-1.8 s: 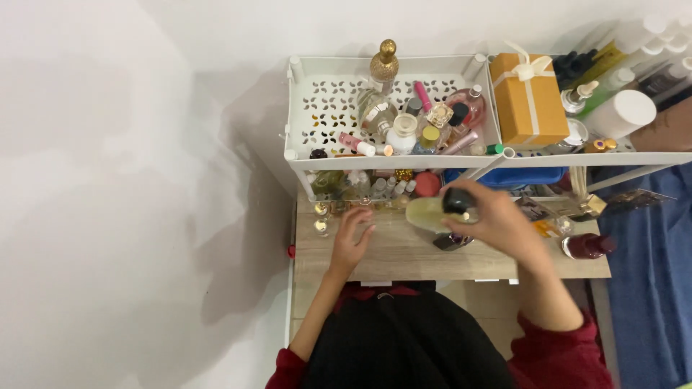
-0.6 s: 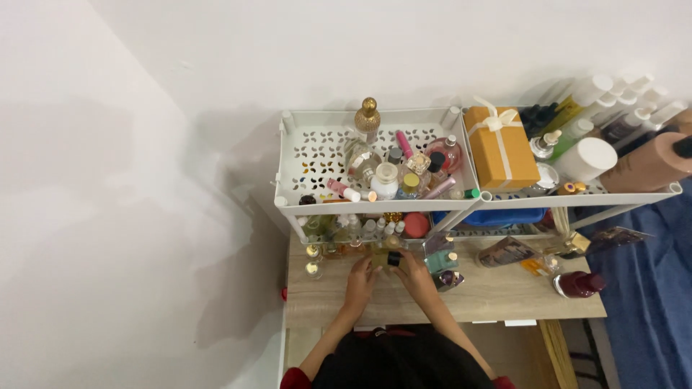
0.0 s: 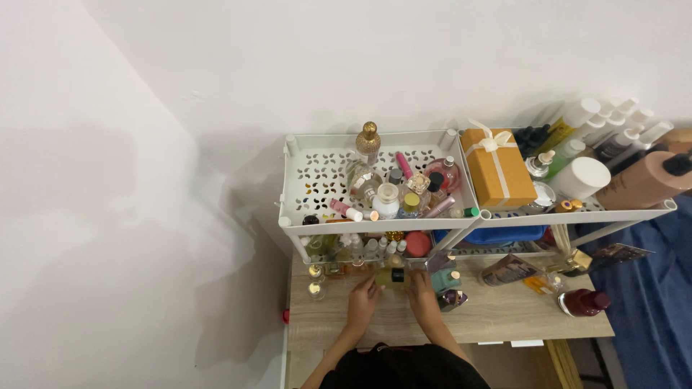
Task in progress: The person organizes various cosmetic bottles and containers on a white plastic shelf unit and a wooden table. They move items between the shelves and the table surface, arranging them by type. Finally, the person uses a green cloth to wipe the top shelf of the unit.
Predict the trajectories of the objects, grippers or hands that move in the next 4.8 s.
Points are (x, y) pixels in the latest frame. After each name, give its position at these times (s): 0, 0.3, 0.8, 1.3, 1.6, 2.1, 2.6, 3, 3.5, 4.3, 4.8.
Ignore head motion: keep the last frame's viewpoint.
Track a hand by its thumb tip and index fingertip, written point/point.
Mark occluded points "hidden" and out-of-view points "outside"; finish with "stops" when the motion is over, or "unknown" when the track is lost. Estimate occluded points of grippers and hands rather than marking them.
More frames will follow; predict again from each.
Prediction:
perfume bottle with ornate gold top: (368, 143) (368, 143) (368, 143) (367, 137) (365, 139) (427, 214) (378, 294) (336, 303) (318, 307) stops
round clear glass perfume bottle: (363, 183) (363, 183) (363, 183) (363, 183) (363, 183) (363, 183) (363, 183) (363, 183) (363, 183) (357, 176) (344, 152)
left hand: (383, 287)/(374, 273) (384, 287)/(377, 272) (374, 291)/(373, 281) (368, 291)/(367, 285) (362, 294)/(361, 289) (360, 296)/(360, 290) (363, 310)/(354, 295) (339, 322)/(322, 303) (329, 314)/(310, 301) (338, 327)/(297, 297) (338, 322)/(305, 295)
right hand: (407, 289)/(408, 271) (410, 288)/(411, 270) (416, 250)/(419, 240) (358, 157)/(376, 129) (358, 152)/(371, 131) (424, 238)/(441, 186) (371, 309)/(379, 280) (332, 316)/(334, 290) (335, 314)/(331, 287) (347, 202)/(371, 165) (349, 179)/(340, 132)

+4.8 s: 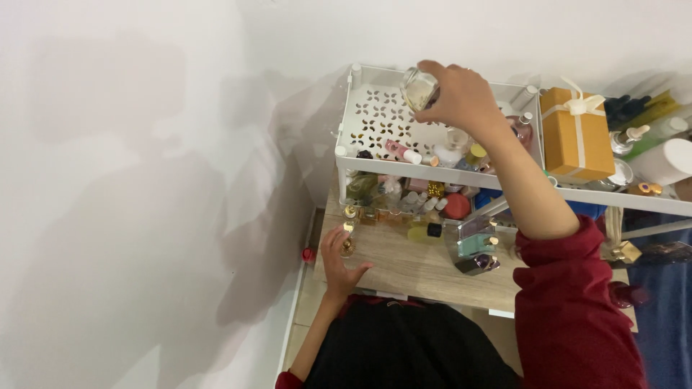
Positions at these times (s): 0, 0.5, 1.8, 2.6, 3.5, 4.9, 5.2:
round clear glass perfume bottle: (421, 90) (438, 238) (562, 294) (571, 292) (571, 292) (573, 288) (563, 286)
brown patterned cosmetic tube: (548, 249) (548, 249) (548, 249) (554, 254) (524, 239) (540, 237) (540, 237)
black patterned cosmetic tube: (675, 258) (675, 258) (675, 258) (675, 258) outside (528, 256) (528, 256)
left hand: (375, 264)/(346, 233) (375, 253)/(386, 224) (462, 269)/(465, 263) (569, 252)/(582, 244) (528, 236)/(542, 226) (565, 304)/(569, 289) (559, 305)/(556, 269)
right hand: (419, 121)/(421, 66) (440, 269)/(422, 213) (542, 298)/(578, 297) (653, 304)/(686, 299) outside (557, 303)/(573, 275) (616, 314)/(673, 299)

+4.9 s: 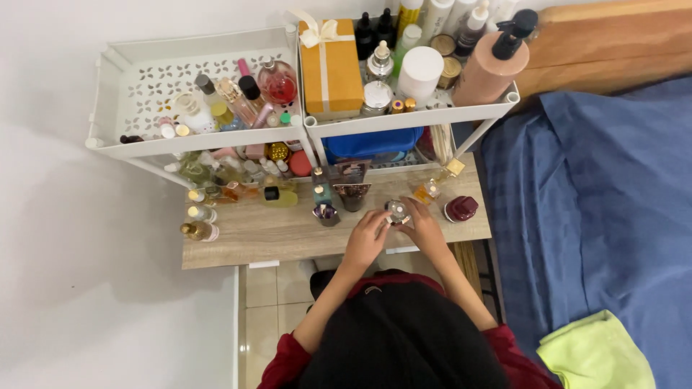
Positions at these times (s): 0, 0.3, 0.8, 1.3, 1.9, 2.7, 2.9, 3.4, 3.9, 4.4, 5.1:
round clear glass perfume bottle: (398, 211) (401, 211) (404, 198) (397, 182) stops
dark red perfume bottle: (461, 209) (463, 207) (441, 224) (410, 215) (403, 206) stops
small square amber perfume bottle: (427, 191) (427, 191) (427, 191) (427, 191) (441, 190) (285, 210) (256, 206) (242, 207) (240, 205) (236, 205) (234, 206)
small clear bottle with gold cap: (200, 213) (200, 213) (200, 213) (200, 213) (200, 213) (200, 213) (200, 213) (200, 212) (207, 213) (214, 208) (217, 209)
left hand: (389, 228)/(389, 213) (406, 229)/(390, 196) (410, 210)/(392, 183) (406, 222)/(388, 200) (400, 234)/(382, 211) (241, 237)/(243, 233) (196, 236)/(198, 231) (194, 214)/(190, 207) (204, 212)/(205, 205) (225, 217)/(226, 212) (226, 220)/(227, 215)
right hand: (396, 229)/(402, 198) (455, 223)/(492, 195) (434, 237)/(450, 214) (407, 232)/(423, 205) (443, 200)/(453, 189) (283, 218)/(286, 202) (253, 213)/(255, 200) (238, 213)/(239, 200) (237, 213)/(244, 204) (227, 210)/(228, 197) (232, 210)/(226, 196)

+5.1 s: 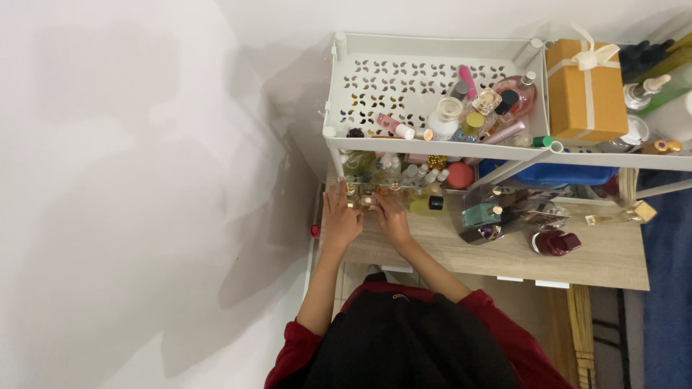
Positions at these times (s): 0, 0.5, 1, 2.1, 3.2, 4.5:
tall slim bottle with square gold cap: (626, 215) (626, 215) (626, 215) (529, 263) (491, 245) (491, 245)
pair of small pink roll-on bottles: (404, 130) (404, 130) (404, 130) (404, 130) (404, 130) (431, 137)
left hand: (359, 215)/(359, 209) (360, 213)/(356, 210) (462, 227)/(457, 221) (470, 250)/(467, 239) (449, 254)/(450, 246) (436, 146)/(433, 127)
right hand: (374, 206)/(374, 191) (471, 237)/(472, 231) (642, 237)/(670, 222) (520, 273)/(539, 251) (467, 268)/(515, 252) (556, 216)/(565, 214)

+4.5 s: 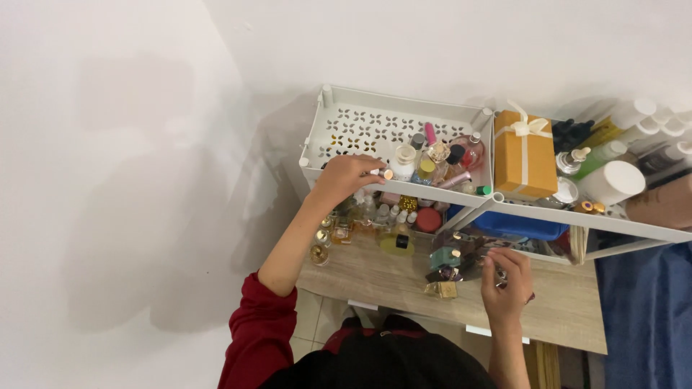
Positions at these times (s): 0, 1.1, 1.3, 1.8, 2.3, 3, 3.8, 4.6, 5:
pair of small pink roll-on bottles: (381, 173) (396, 245) (397, 251) (447, 268) (595, 316) (551, 276) (552, 267) stops
white bottle with round cap: (403, 161) (403, 161) (403, 161) (403, 161) (403, 161) (403, 161) (403, 161) (404, 149) (396, 148)
left hand: (383, 181)/(382, 165) (393, 240)/(398, 227) (388, 243)/(396, 230) (444, 275)/(451, 255) (578, 325)/(588, 296) (509, 301)/(510, 294) (505, 297)/(505, 288) (418, 169)/(393, 133) (411, 165)/(394, 135)
right hand: (487, 255)/(492, 253) (402, 255)/(408, 225) (405, 258)/(408, 234) (441, 287)/(450, 272) (556, 319)/(569, 306) (529, 278)/(539, 269) (529, 297)/(567, 273) (476, 253)/(495, 248) (481, 267)/(495, 261)

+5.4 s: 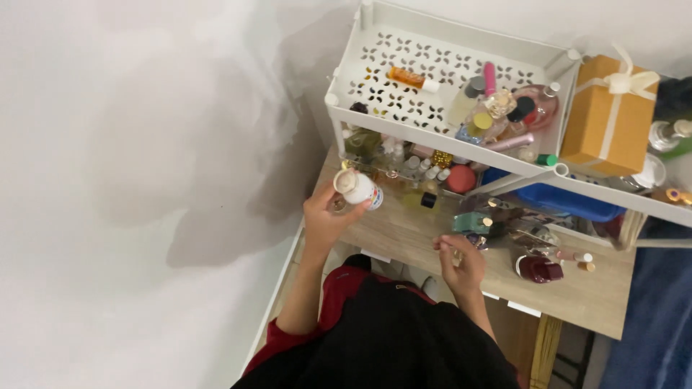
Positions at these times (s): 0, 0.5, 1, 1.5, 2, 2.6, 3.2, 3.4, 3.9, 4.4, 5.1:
white bottle with round cap: (357, 189) (324, 227) (321, 224) (331, 230) (331, 230) (331, 230) (331, 230) (331, 230) (331, 230) (331, 230) hidden
frosted bottle with grey cap: (466, 100) (466, 100) (466, 100) (466, 100) (466, 100) (468, 109) (369, 213) (363, 211) (364, 211) (361, 205) hidden
left hand: (367, 204)/(354, 175) (334, 235)/(319, 215) (330, 231)/(316, 212) (326, 241)/(292, 201) (410, 151)/(414, 137) (360, 178)/(357, 171) (321, 207)/(320, 202) (323, 207)/(323, 202) (331, 206)/(330, 202) (335, 206)/(334, 202) (362, 203)/(363, 197)
right hand: (444, 243)/(447, 237) (359, 220)/(355, 214) (358, 223)/(354, 216) (392, 228)/(389, 219) (474, 101)/(510, 68) (464, 119)/(488, 83) (367, 220)/(371, 205) (364, 220)/(363, 202) (366, 218)/(372, 207) (358, 212)/(371, 202) (503, 165)/(496, 98)

